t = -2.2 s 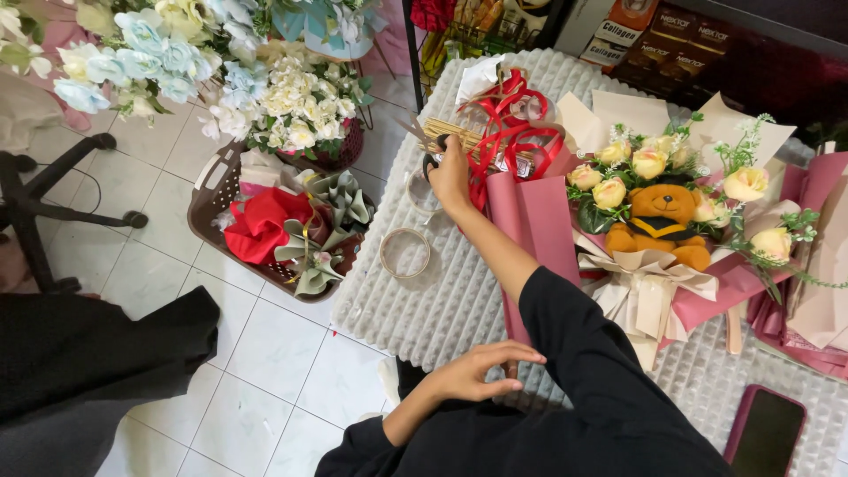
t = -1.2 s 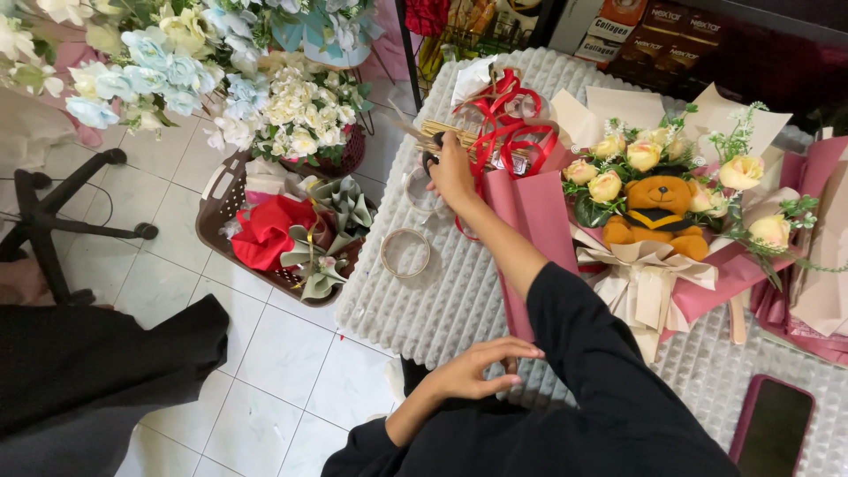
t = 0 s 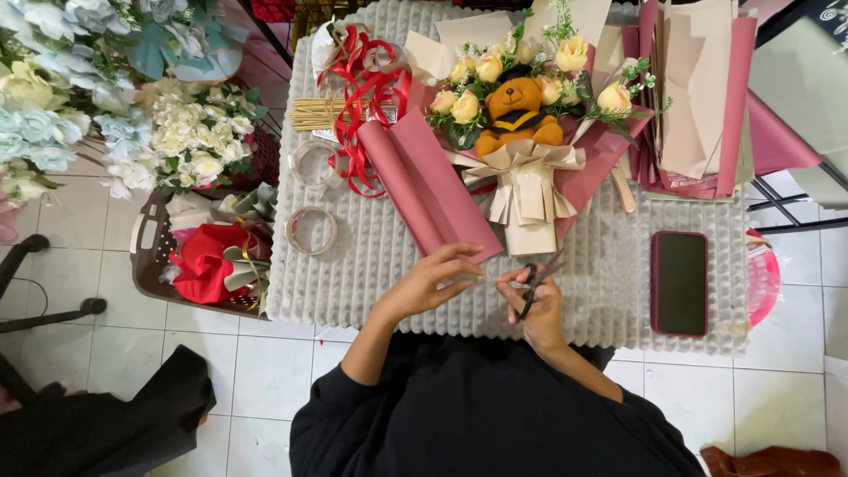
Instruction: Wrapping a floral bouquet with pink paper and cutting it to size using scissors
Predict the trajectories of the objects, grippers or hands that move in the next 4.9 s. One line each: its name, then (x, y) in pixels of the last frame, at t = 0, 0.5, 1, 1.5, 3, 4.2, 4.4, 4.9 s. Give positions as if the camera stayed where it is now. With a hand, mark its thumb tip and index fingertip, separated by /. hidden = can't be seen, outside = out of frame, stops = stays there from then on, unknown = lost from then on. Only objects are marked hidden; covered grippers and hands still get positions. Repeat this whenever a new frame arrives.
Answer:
black-handled scissors: (535, 280) (561, 274) (531, 311) (519, 301) (533, 300) (344, 120) (315, 119) (299, 134)
left hand: (473, 283)/(485, 272) (498, 276)/(521, 270) (486, 268)/(513, 249) (482, 264)/(511, 241) (464, 277)/(476, 223) (456, 307)/(441, 253) (448, 314)/(430, 256) (429, 288)/(413, 226)
right hand: (500, 284)/(519, 280) (534, 271)/(546, 272) (520, 334)/(543, 335) (505, 319)/(524, 323) (522, 331)/(534, 313) (343, 154)/(348, 130) (325, 127)/(323, 121) (327, 137)/(315, 127)

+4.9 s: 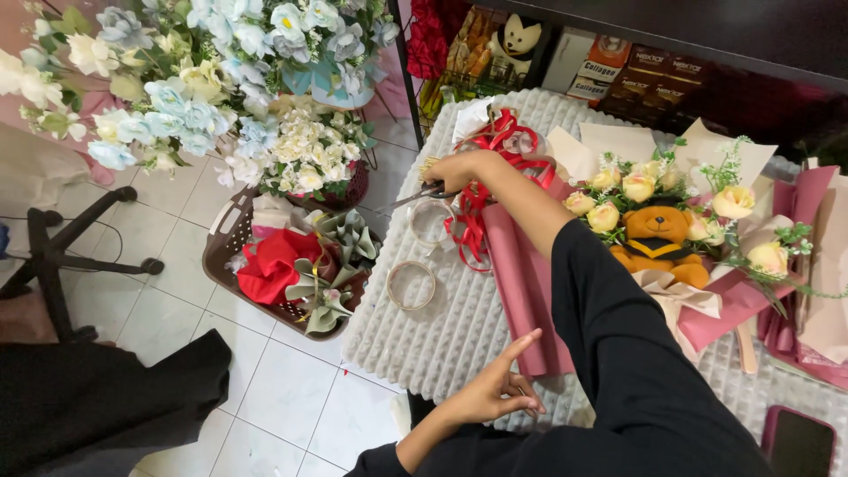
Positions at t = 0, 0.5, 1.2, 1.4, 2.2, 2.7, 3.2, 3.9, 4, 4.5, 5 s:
black-handled scissors: (424, 193) (419, 198) (419, 192) (425, 193) (439, 195) (439, 199) (450, 180) (598, 383) (599, 389) (628, 390) (632, 386)
left hand: (538, 406)/(537, 334) (530, 390)/(522, 319) (535, 399)/(530, 329) (536, 404)/(532, 333) (545, 410)/(544, 340) (548, 415)/(548, 346) (551, 408)/(559, 356) (572, 397)/(590, 356) (575, 401)/(597, 351) (596, 403)/(617, 364) (597, 402)/(612, 409)
right hand: (450, 204)/(440, 191) (445, 205)/(435, 198) (444, 191)/(438, 191) (446, 208)/(442, 192) (445, 207)/(451, 206) (457, 210)/(455, 211) (456, 190)/(465, 183) (572, 396)/(591, 384) (573, 394)/(594, 385) (594, 392)/(613, 383) (597, 395)/(616, 380)

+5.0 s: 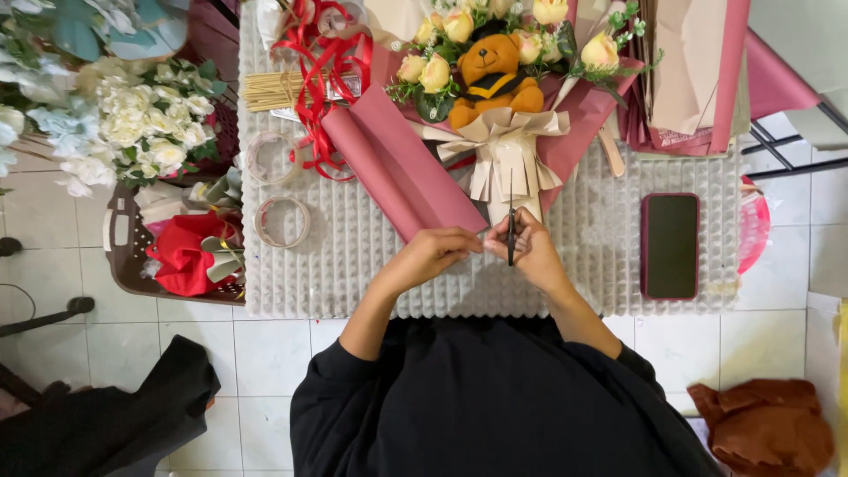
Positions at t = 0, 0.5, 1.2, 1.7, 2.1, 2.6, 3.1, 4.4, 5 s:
black-handled scissors: (511, 225) (525, 288) (499, 290) (501, 292) (499, 214) (434, 199) (305, 120) (294, 129) (385, 139)
left hand: (469, 253)/(481, 254) (446, 256)/(461, 237) (444, 266)/(462, 243) (441, 270)/(459, 234) (435, 276)/(417, 217) (390, 260)/(335, 245) (415, 286)/(381, 257) (422, 291)/(382, 264) (426, 278)/(398, 237)
right hand: (483, 247)/(498, 226) (517, 320)/(526, 292) (491, 316)/(515, 311) (496, 313)/(526, 310) (451, 246)/(469, 213) (411, 227)/(416, 211) (308, 142)/(315, 127) (315, 144)/(317, 136) (368, 161)/(375, 159)

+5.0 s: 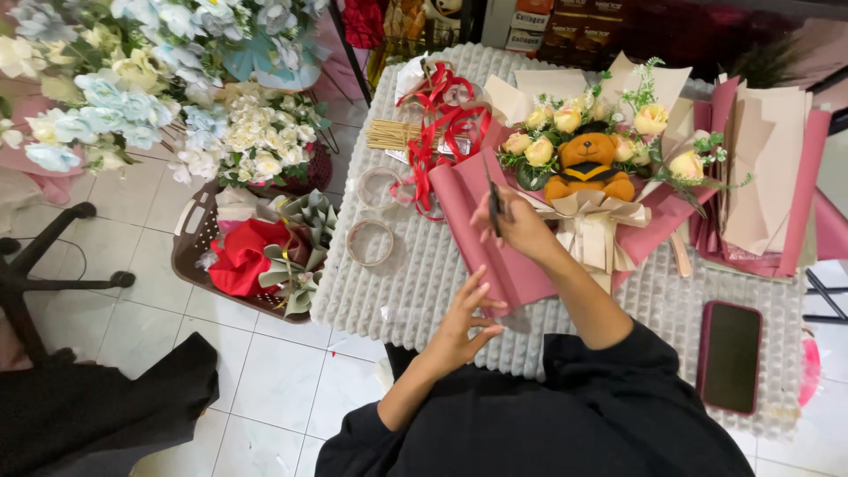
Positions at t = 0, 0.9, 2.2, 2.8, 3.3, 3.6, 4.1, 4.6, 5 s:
black-handled scissors: (493, 197) (554, 314) (530, 345) (536, 342) (566, 325) (526, 260) (453, 229) (394, 218) (392, 218)
left hand: (500, 326)/(489, 280) (527, 332)/(533, 290) (496, 306)/(518, 293) (493, 309)/(512, 295) (478, 307)/(492, 268) (483, 310)/(494, 271) (444, 310)/(432, 293) (489, 344)/(498, 329) (490, 344)/(501, 327)
right hand: (474, 212)/(478, 212) (520, 320)/(535, 313) (516, 364)/(538, 368) (524, 363)/(557, 374) (554, 366)/(553, 332) (486, 279)/(499, 266) (435, 252)/(438, 232) (398, 237)/(401, 232) (401, 240)/(407, 231)

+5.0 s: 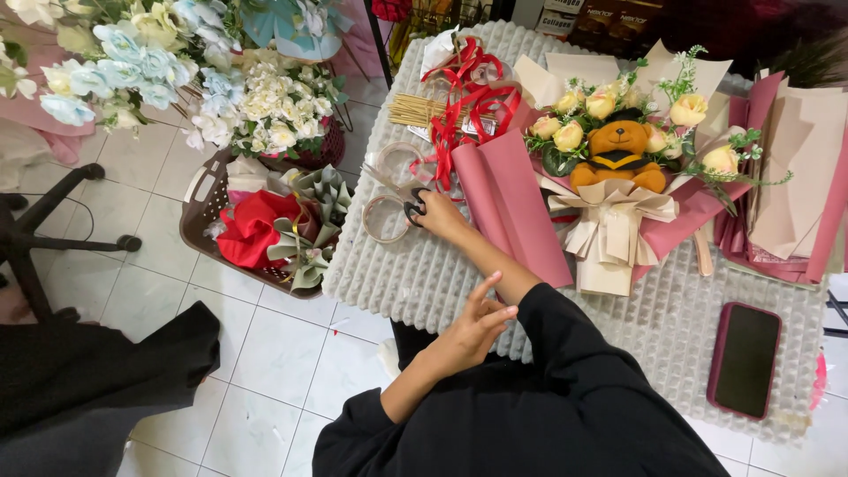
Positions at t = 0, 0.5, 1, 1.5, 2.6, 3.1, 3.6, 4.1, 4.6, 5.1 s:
black-handled scissors: (405, 196) (519, 215) (559, 290) (550, 285) (602, 348) (572, 342) (575, 341) (548, 239) (475, 194) (395, 184)
left hand: (502, 324)/(516, 308) (493, 297)/(502, 264) (518, 279)/(547, 251) (531, 274)/(555, 259) (528, 292)/(549, 278) (537, 297)/(558, 283) (532, 295)/(551, 249) (504, 301)/(492, 241) (416, 264)/(372, 232) (406, 281)/(375, 244)
right hand: (413, 219)/(420, 210) (508, 233)/(520, 224) (528, 288)/(541, 284) (519, 283)/(531, 280) (589, 375)/(598, 343) (576, 366)/(566, 348) (576, 373)/(570, 343) (508, 252)/(524, 240) (449, 222)/(457, 205) (395, 210)/(395, 194)

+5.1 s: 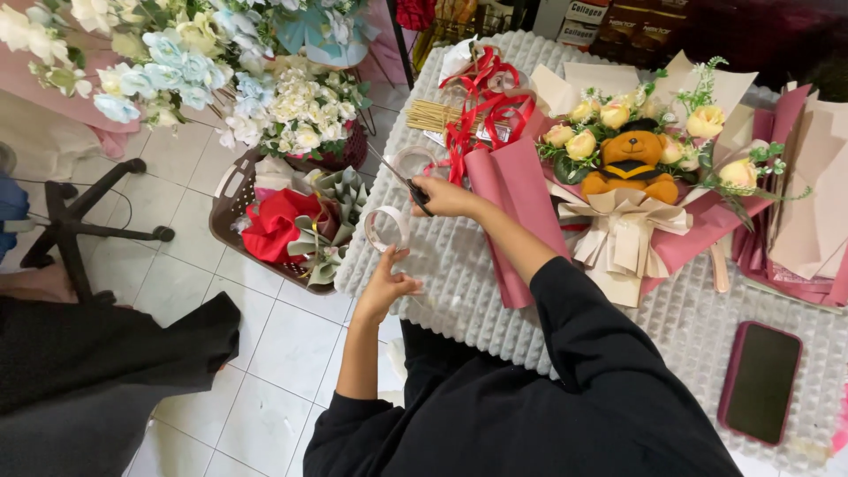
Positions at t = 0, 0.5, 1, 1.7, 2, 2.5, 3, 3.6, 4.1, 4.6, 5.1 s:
black-handled scissors: (412, 189) (403, 190) (394, 196) (442, 186) (520, 253) (545, 283) (572, 283) (627, 290) (573, 350) (568, 343) (563, 348)
left hand: (418, 284)/(390, 246) (412, 290)/(396, 251) (403, 290)/(391, 250) (424, 287)/(409, 240) (491, 284)/(477, 233) (516, 295)/(511, 250) (525, 305)/(528, 272) (532, 293)/(548, 289) (529, 297)/(545, 285) (527, 302)/(543, 289) (524, 306)/(539, 291)
right hand: (410, 214)/(411, 199) (408, 218)/(407, 202) (398, 222)/(403, 202) (439, 209)/(446, 193) (496, 278)/(512, 255) (520, 294)/(533, 284) (537, 289)/(555, 284) (605, 287)/(617, 289) (560, 366)/(584, 372) (554, 363)/(582, 368) (554, 369)/(580, 376)

